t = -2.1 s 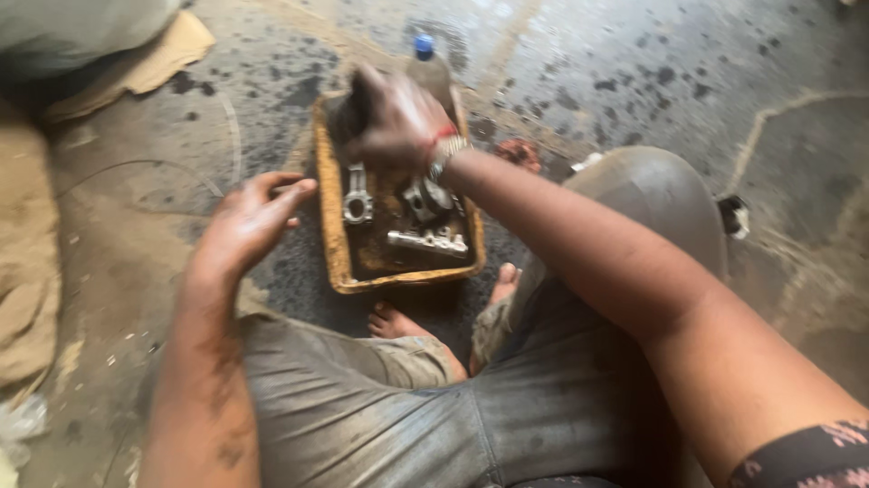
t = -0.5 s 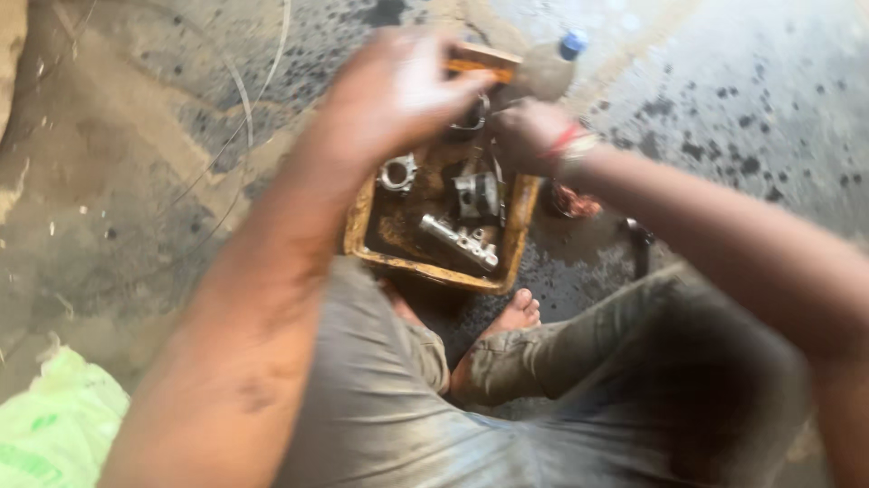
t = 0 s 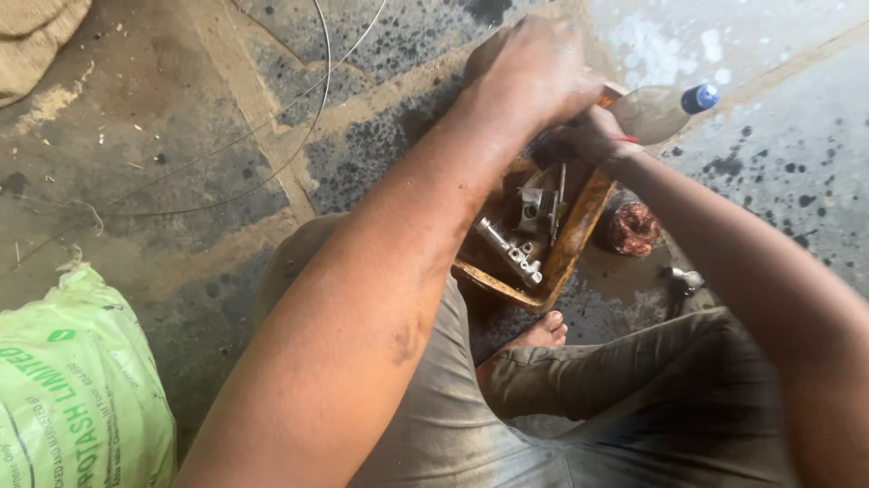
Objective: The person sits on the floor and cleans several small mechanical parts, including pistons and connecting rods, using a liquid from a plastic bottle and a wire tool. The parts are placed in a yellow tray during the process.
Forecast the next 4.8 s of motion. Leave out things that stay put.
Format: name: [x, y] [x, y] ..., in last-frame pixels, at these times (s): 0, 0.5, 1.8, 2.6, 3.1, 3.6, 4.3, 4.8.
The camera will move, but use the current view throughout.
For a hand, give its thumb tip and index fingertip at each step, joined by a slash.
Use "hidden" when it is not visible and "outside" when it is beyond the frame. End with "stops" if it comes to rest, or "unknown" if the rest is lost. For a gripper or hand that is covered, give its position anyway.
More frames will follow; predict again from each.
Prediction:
large black piston: [550, 145] [625, 141] [534, 98] [533, 80] [540, 92] [545, 59] outside outside
long thin metal scraper rod: [561, 190] [561, 190] [561, 190] [561, 190] [561, 190] [561, 190] [554, 149] [549, 146]
left hand: [582, 90]/[565, 86] [664, 124]/[631, 101] [574, 38]/[582, 53] [554, 30]/[559, 51] [563, 27]/[562, 53] [526, 11]/[529, 40] outside outside
right hand: [555, 129]/[555, 134] [684, 114]/[660, 120] [625, 81]/[640, 52] [617, 124]/[646, 55] [623, 135]/[624, 67] [641, 105]/[626, 102] [560, 164]/[558, 165] [544, 160]/[555, 163]

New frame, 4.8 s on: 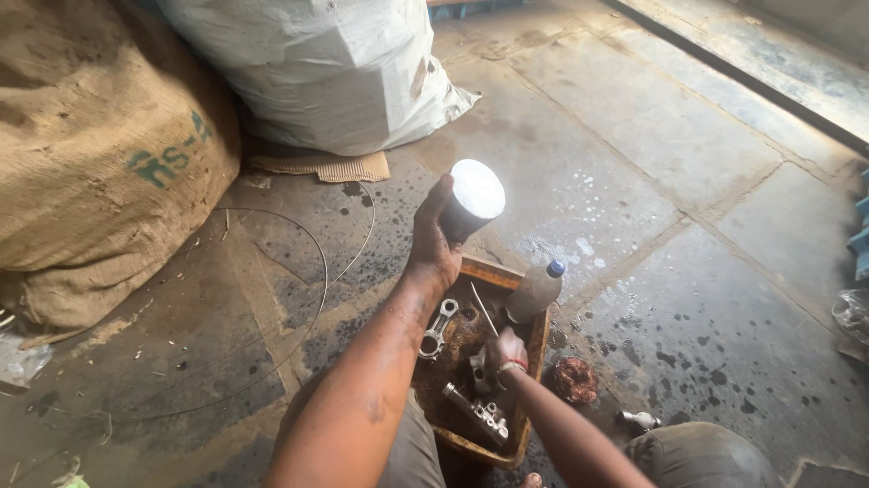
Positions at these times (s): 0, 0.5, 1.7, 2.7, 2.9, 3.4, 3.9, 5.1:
large black piston: [470, 198] [468, 227] [448, 230] [443, 228] [449, 235] [456, 233] [516, 256] [451, 221]
long thin metal scraper rod: [490, 323] hidden [479, 302] [495, 283] [475, 313] [488, 292] [571, 264] [517, 302]
left hand: [439, 185]/[457, 180] [439, 193]/[461, 196] [416, 200]/[442, 203] [405, 205]/[434, 204] [413, 204]/[440, 204] [419, 205]/[449, 206] [500, 224]/[511, 248] [453, 204]/[447, 197]
right hand: [490, 334]/[500, 336] [541, 336]/[534, 293] [508, 336]/[493, 296] [505, 336]/[491, 287] [510, 343]/[496, 295] [515, 331]/[499, 290] [543, 313]/[553, 260] [519, 343]/[517, 296]

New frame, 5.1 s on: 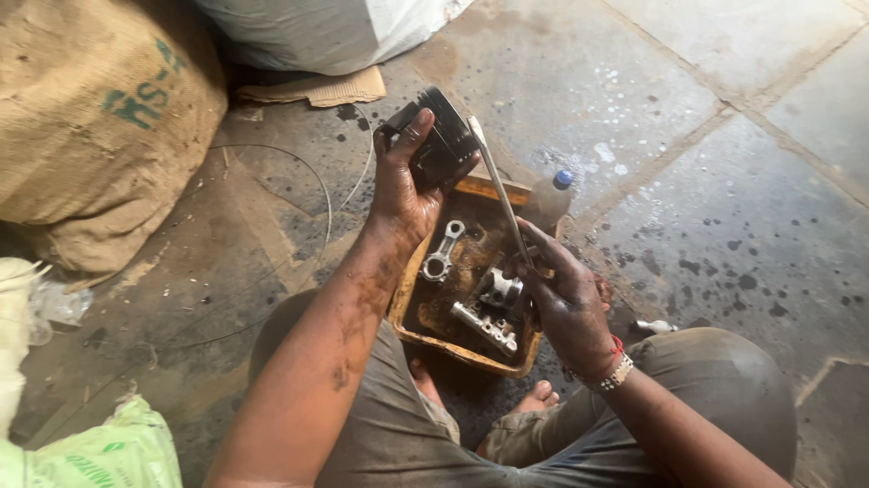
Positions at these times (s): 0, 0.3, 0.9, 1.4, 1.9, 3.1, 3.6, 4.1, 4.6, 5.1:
large black piston: [434, 138] [420, 135] [419, 130] [418, 131] [417, 132] [418, 134] [418, 136] [484, 166] [539, 206] [513, 214]
long thin metal scraper rod: [515, 228] [499, 234] [496, 247] [496, 251] [496, 252] [515, 262] [511, 260] [570, 200] [577, 203] [573, 174]
left hand: [430, 117]/[430, 110] [412, 112]/[416, 110] [412, 109]/[413, 109] [400, 104]/[418, 111] [399, 106]/[417, 112] [420, 121]/[391, 103] [416, 123]/[391, 108] [484, 150]/[448, 152] [496, 161]/[512, 184] [494, 165]/[524, 174]
right hand: [520, 273]/[518, 220] [513, 282]/[507, 232] [508, 286]/[498, 239] [509, 286]/[495, 242] [508, 286]/[493, 242] [524, 277]/[499, 243] [521, 278]/[500, 254] [530, 251]/[556, 193] [567, 232]/[556, 182] [560, 218]/[558, 174]

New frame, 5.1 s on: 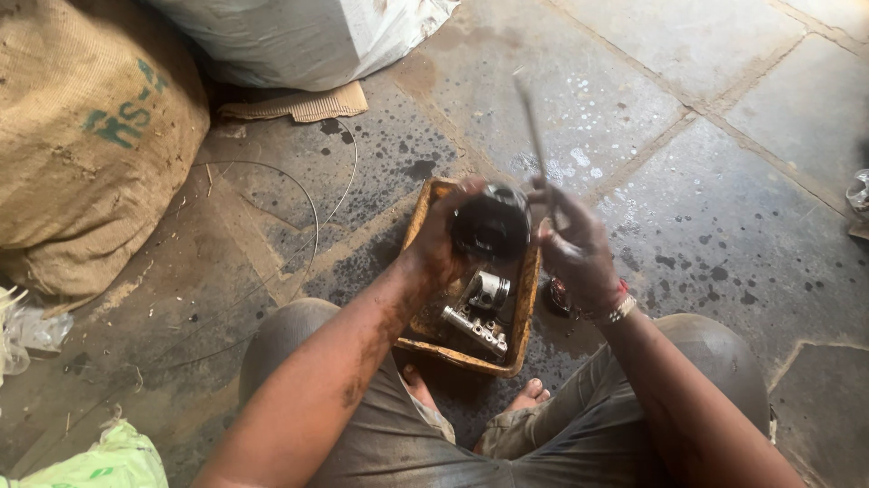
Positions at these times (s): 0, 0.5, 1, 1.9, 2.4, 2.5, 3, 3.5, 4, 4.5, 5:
large black piston: [492, 224] [417, 162] [444, 182] [448, 189] [439, 189] [432, 183] [430, 180] [427, 178] [421, 165] [434, 170] [421, 169]
long thin metal scraper rod: [546, 183] [499, 232] [506, 243] [495, 242] [491, 250] [489, 245] [481, 262] [482, 274] [474, 278] [460, 274] [478, 265]
left hand: [470, 178]/[500, 185] [381, 135]/[391, 133] [429, 155]/[431, 158] [418, 153]/[440, 157] [420, 148]/[445, 160] [415, 145]/[443, 153] [410, 150]/[449, 144] [395, 143]/[426, 139] [379, 134]/[426, 123] [404, 164]/[410, 137] [368, 150]/[399, 132]
right hand: [536, 225]/[532, 184] [523, 257]/[510, 228] [526, 271]/[512, 233] [520, 265]/[505, 233] [524, 273]/[501, 243] [518, 270]/[494, 243] [501, 292]/[489, 263] [493, 294]/[476, 289] [485, 290]/[459, 287] [467, 286]/[448, 281] [485, 269]/[469, 267]

